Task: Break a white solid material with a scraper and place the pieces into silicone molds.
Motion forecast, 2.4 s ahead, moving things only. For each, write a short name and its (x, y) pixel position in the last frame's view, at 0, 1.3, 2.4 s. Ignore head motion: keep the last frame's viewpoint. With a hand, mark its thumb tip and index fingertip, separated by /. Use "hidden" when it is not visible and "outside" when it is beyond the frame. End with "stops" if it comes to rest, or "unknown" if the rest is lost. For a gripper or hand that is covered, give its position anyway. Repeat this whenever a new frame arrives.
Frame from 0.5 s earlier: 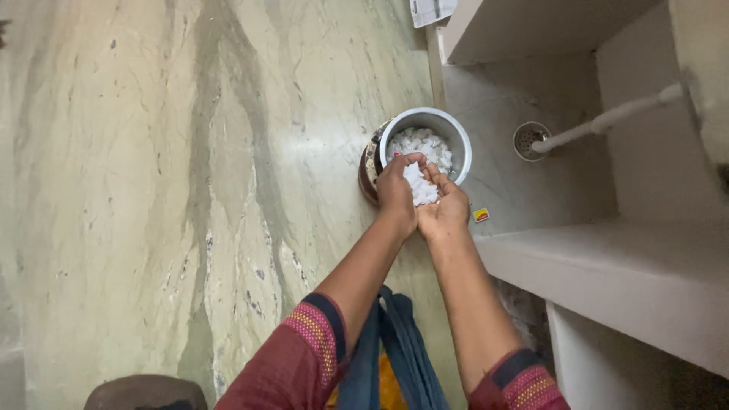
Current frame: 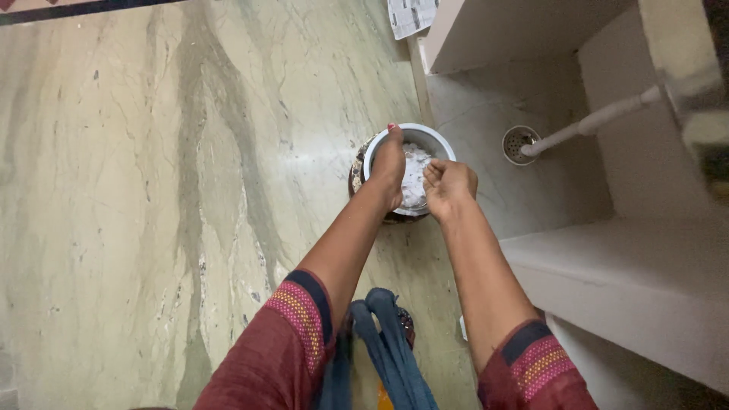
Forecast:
left hand: (392, 124)/(405, 141) (408, 159)/(412, 145) (564, 312)/(542, 273)
right hand: (442, 161)/(432, 161) (415, 161)/(405, 151) (372, 372)/(378, 340)

